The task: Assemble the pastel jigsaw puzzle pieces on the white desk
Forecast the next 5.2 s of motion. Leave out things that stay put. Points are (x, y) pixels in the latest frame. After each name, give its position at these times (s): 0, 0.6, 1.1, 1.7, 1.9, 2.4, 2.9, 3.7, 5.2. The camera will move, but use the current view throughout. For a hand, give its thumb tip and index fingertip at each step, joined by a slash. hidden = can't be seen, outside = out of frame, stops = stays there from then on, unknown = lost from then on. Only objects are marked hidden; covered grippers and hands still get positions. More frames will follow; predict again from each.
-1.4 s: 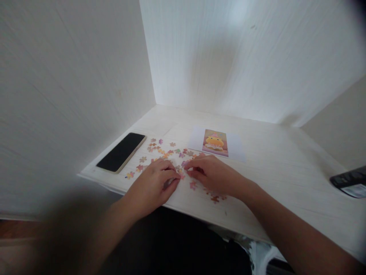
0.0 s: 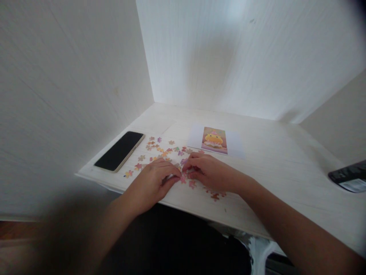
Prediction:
purple-pink jigsaw piece: hidden hidden hidden hidden hidden hidden hidden (169, 161) (198, 150)
left hand: (180, 178)/(184, 180) (180, 179)/(183, 179) (180, 179)/(180, 177) (146, 163)/(143, 164) (128, 176)/(127, 176) (130, 199)/(139, 188) (134, 202)/(143, 187) (169, 160)/(166, 164) (201, 149)/(196, 151)
right hand: (189, 173)/(183, 175) (189, 172)/(184, 173) (187, 172)/(182, 171) (203, 149)/(199, 148) (206, 148)/(203, 147) (209, 144)/(207, 145) (220, 138)/(218, 138) (225, 136)/(223, 137) (196, 154)/(193, 150)

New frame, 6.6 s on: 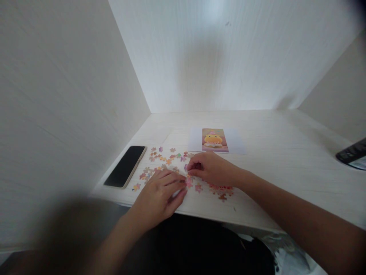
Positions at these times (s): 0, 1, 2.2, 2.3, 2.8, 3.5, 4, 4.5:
left hand: (184, 192)/(190, 190) (182, 190)/(188, 185) (166, 181)/(166, 170) (157, 179)/(155, 166) (146, 238)/(152, 233) (145, 225)/(147, 219) (145, 224)/(149, 229) (145, 224)/(149, 224)
right hand: (191, 172)/(189, 174) (192, 165)/(189, 167) (232, 126)/(228, 126) (232, 126)/(229, 126) (226, 129)/(225, 129) (223, 131)/(223, 133) (220, 130)/(229, 139) (222, 130)/(226, 138)

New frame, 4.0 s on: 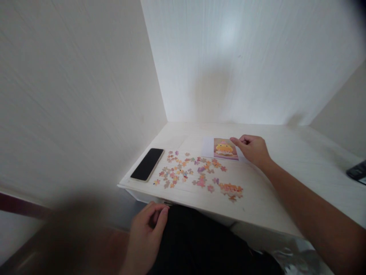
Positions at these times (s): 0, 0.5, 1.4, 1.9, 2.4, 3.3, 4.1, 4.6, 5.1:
left hand: (168, 208)/(169, 215) (168, 208)/(168, 211) (169, 207)/(168, 212) (168, 208)/(168, 211) (169, 207)/(169, 214) (163, 178)/(165, 175) (162, 174)/(161, 175) (171, 159)/(172, 157) (174, 160)/(175, 161)
right hand: (231, 139)/(239, 148) (233, 140)/(236, 147) (219, 163)/(217, 162) (220, 170)/(218, 169) (220, 157)/(219, 158) (228, 146)/(228, 146) stops

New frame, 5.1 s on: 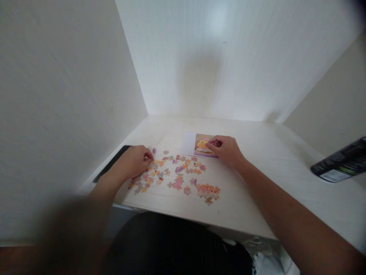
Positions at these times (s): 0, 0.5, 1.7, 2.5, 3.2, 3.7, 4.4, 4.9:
brown jigsaw piece: (152, 159) (152, 161) (171, 165) (199, 195) stops
left hand: (150, 159)/(151, 161) (149, 161)/(152, 162) (174, 169)/(172, 170) (201, 198)/(204, 197) (200, 199)/(201, 199) (199, 203)/(202, 203) (198, 235)/(206, 231) (194, 239)/(202, 238)
right hand: (207, 144)/(208, 146) (209, 144)/(208, 145) (210, 144)/(208, 144) (208, 185)/(212, 180) (211, 193)/(214, 185) (211, 195)/(212, 184) (209, 191)/(214, 184) (210, 138)/(221, 148)

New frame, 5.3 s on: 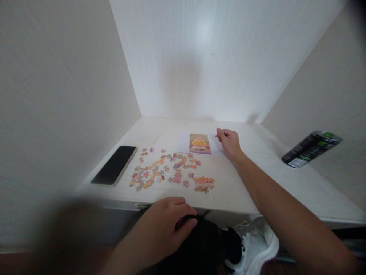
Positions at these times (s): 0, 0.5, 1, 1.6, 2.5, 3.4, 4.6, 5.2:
tan and pink jigsaw piece: (142, 160) (142, 160) (142, 160) (142, 160) (142, 160) (142, 157) (184, 160) (187, 172)
left hand: (194, 222)/(199, 221) (190, 218)/(192, 221) (188, 219)/(189, 220) (186, 224)/(191, 218) (184, 224)/(191, 212) (140, 162)/(142, 165) (186, 162)/(181, 161) (178, 178)/(184, 174)
right hand: (218, 129)/(216, 138) (219, 130)/(219, 137) (223, 127)/(218, 138) (208, 137)/(210, 142) (213, 134)/(214, 140) (215, 132)/(214, 139) (187, 161)/(187, 162) (189, 172)/(193, 176)

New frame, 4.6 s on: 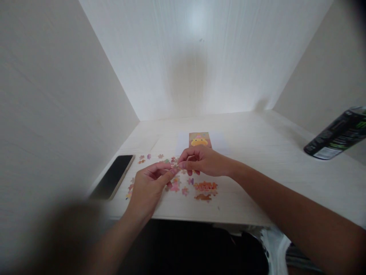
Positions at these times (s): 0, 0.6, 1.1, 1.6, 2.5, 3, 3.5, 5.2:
tan and pink jigsaw piece: (178, 167) (184, 179) (183, 183) (179, 183) (180, 181) (179, 182) (177, 182) hidden
left hand: (179, 170)/(174, 168) (173, 187)/(181, 181) (174, 186)/(181, 180) (175, 187)/(182, 181) (173, 186)/(180, 181) (180, 209)/(186, 198) (171, 199)/(176, 193) unknown
right hand: (178, 169)/(181, 168) (185, 180)/(191, 183) (185, 183)/(191, 187) (181, 184)/(189, 187) (181, 183)/(187, 183) (180, 182)/(187, 181) (178, 180)/(187, 179) (209, 140)/(214, 140)

